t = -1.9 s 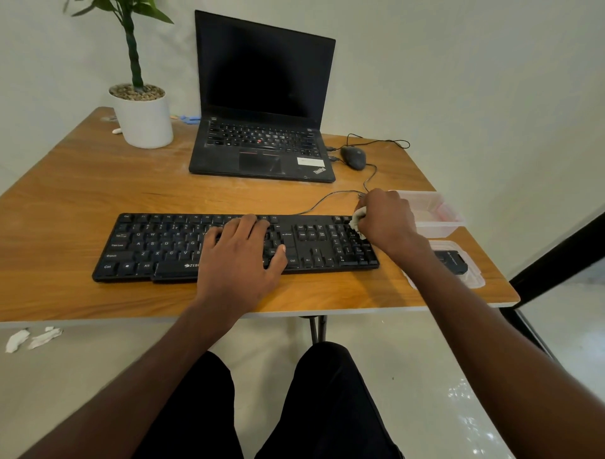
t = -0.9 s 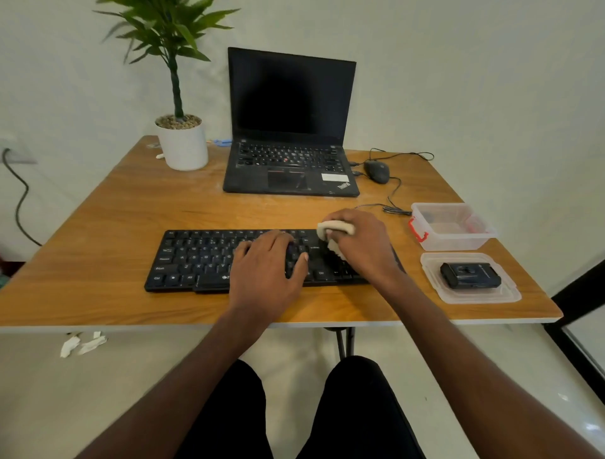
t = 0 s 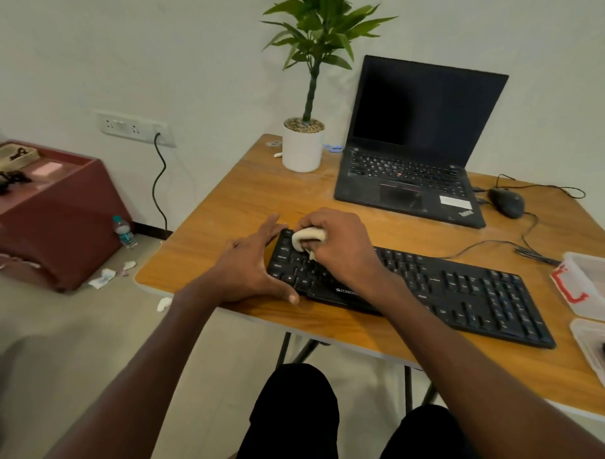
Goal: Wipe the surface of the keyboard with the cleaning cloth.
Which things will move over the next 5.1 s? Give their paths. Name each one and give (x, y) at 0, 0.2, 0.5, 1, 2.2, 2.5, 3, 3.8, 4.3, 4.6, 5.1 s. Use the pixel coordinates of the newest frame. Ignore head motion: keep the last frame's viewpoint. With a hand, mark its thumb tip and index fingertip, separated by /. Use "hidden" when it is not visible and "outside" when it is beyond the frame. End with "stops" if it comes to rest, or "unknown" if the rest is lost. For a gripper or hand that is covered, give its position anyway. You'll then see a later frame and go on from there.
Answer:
crumpled off-white cleaning cloth: (305, 238) (287, 248) (281, 245) (302, 243) (280, 245) (300, 248) (310, 261) (302, 245) (304, 260) (329, 255) (328, 255)
right hand: (304, 245)/(295, 230) (296, 254)/(274, 247) (291, 250)/(278, 247) (302, 243)/(303, 238) (273, 251)/(273, 243) (298, 254)/(289, 248) (315, 269)/(298, 262) (310, 250)/(295, 241) (315, 269)/(296, 260) (340, 260)/(317, 256) (337, 261)/(321, 256)

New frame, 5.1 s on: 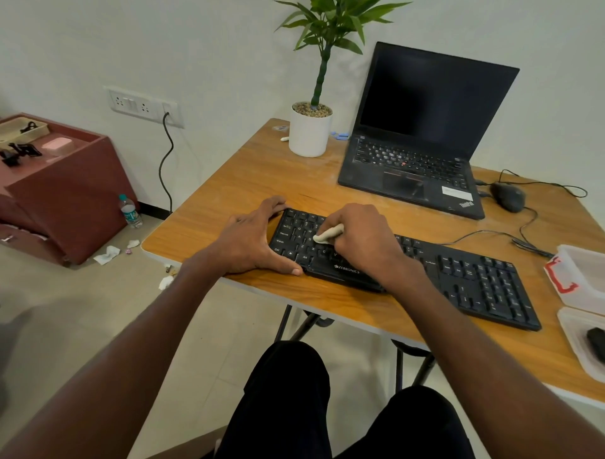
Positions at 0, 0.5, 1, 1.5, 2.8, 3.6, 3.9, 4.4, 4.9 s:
crumpled off-white cleaning cloth: (328, 234) (347, 241) (323, 236) (358, 245) (347, 239) (392, 249) (382, 262) (384, 247) (376, 242)
left hand: (302, 272)/(287, 201) (302, 272)/(287, 201) (302, 273)/(287, 202) (301, 271)/(288, 201) (325, 236)/(324, 232) stops
right hand: (336, 240)/(322, 234) (353, 244)/(346, 238) (321, 244)/(310, 238) (366, 241)/(366, 229) (351, 244)/(341, 240) (389, 240)/(381, 236) (381, 252)/(375, 242) (384, 239)/(378, 233) (379, 242)/(367, 240)

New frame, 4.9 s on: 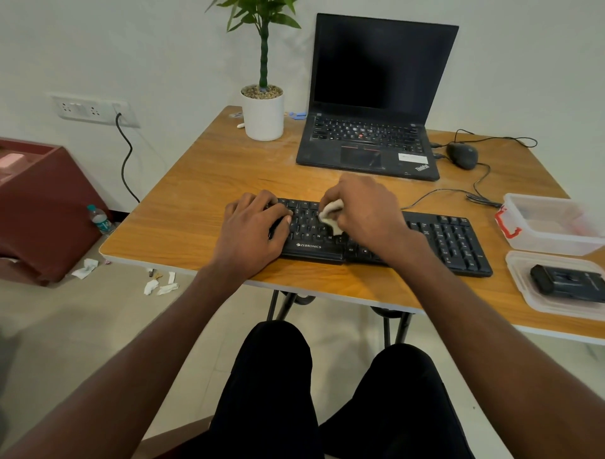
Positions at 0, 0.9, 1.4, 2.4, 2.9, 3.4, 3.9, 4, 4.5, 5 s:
crumpled off-white cleaning cloth: (330, 215) (357, 212) (371, 230) (348, 228) (351, 220) (359, 227) (361, 232) (382, 231) (385, 230) (383, 224)
left hand: (284, 218)/(283, 215) (305, 219)/(301, 216) (308, 222)/(302, 215) (304, 221)/(299, 217) (313, 226)/(301, 217) (314, 225)/(301, 217) (325, 229)/(301, 216) (324, 228)/(301, 216) stops
right hand: (332, 215)/(321, 214) (357, 215)/(347, 205) (373, 241)/(361, 214) (352, 233)/(335, 228) (358, 216)/(353, 210) (353, 224)/(351, 216) (368, 231)/(358, 227) (387, 226)/(378, 221) (381, 224)/(374, 217) (386, 227)/(376, 218)

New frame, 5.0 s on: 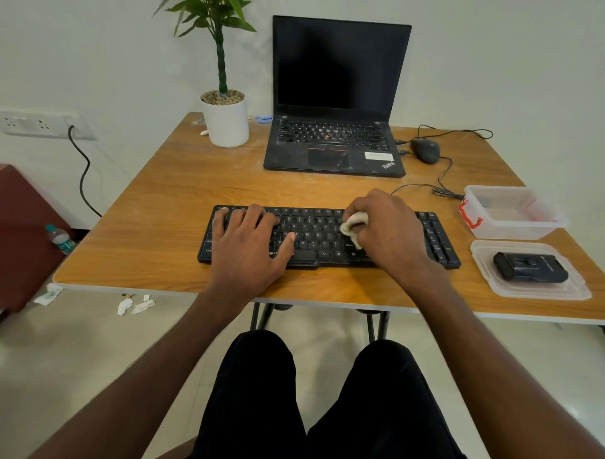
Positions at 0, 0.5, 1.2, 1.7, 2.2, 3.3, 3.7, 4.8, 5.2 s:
crumpled off-white cleaning cloth: (353, 225) (357, 224) (364, 229) (381, 232) (375, 224) (411, 224) (392, 231) (434, 227) (434, 230)
left hand: (290, 233)/(271, 223) (289, 233)/(271, 223) (289, 233)/(271, 225) (288, 232)/(272, 224) (323, 245)/(312, 226) (327, 244)/(313, 226) (347, 246)/(332, 228) stops
right hand: (356, 228)/(345, 220) (358, 226)/(352, 213) (370, 236)/(354, 221) (386, 241)/(373, 223) (383, 229)/(369, 213) (414, 228)/(405, 217) (398, 235)/(388, 224) (435, 234)/(423, 223) (437, 235)/(425, 229)

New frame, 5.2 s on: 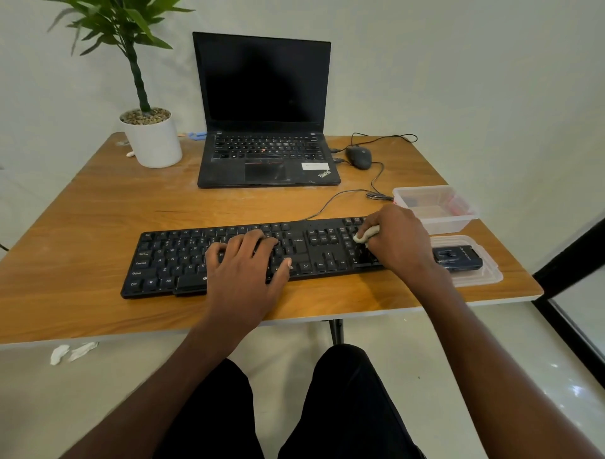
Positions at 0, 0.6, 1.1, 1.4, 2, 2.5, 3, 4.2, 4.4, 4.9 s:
crumpled off-white cleaning cloth: (367, 234) (385, 230) (375, 232) (351, 236) (371, 240) (341, 239) (280, 251) (157, 264) (173, 261) (152, 252)
left hand: (284, 260)/(270, 244) (283, 259)/(269, 244) (283, 260)/(268, 243) (283, 258)/(268, 241) (283, 259)/(269, 242) (281, 257)/(268, 242) (137, 263)/(123, 227) (169, 298)/(131, 225) stops
right hand: (370, 238)/(358, 234) (389, 234)/(387, 225) (375, 237)/(377, 223) (351, 248)/(336, 238) (371, 232)/(367, 230) (342, 245)/(329, 240) (273, 245)/(262, 237) (159, 262)/(149, 265) (161, 254)/(155, 250) (150, 253)/(137, 253)

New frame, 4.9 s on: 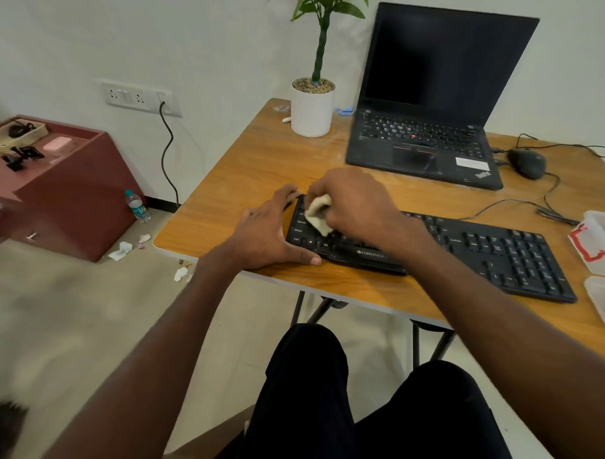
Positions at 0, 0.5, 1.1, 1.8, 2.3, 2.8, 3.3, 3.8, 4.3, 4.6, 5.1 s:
crumpled off-white cleaning cloth: (318, 215) (306, 223) (313, 240) (333, 233) (330, 222) (334, 233) (368, 243) (336, 247) (422, 242) (398, 245) (402, 250)
left hand: (322, 260)/(296, 187) (323, 261)/(296, 187) (322, 263)/(297, 188) (315, 263)/(300, 188) (321, 261)/(300, 188) (321, 261)/(304, 192) (321, 261)/(305, 193) (322, 262)/(305, 194) (325, 256)/(304, 191) (363, 228)/(355, 206) (352, 228)/(353, 211)
right hand: (316, 216)/(305, 212) (311, 236)/(293, 224) (320, 252)/(302, 243) (337, 246)/(317, 242) (336, 230)/(316, 222) (348, 243)/(328, 232) (379, 250)/(360, 241) (345, 253)/(326, 242) (416, 248)/(404, 235) (405, 250)/(381, 238) (409, 255)/(391, 237)

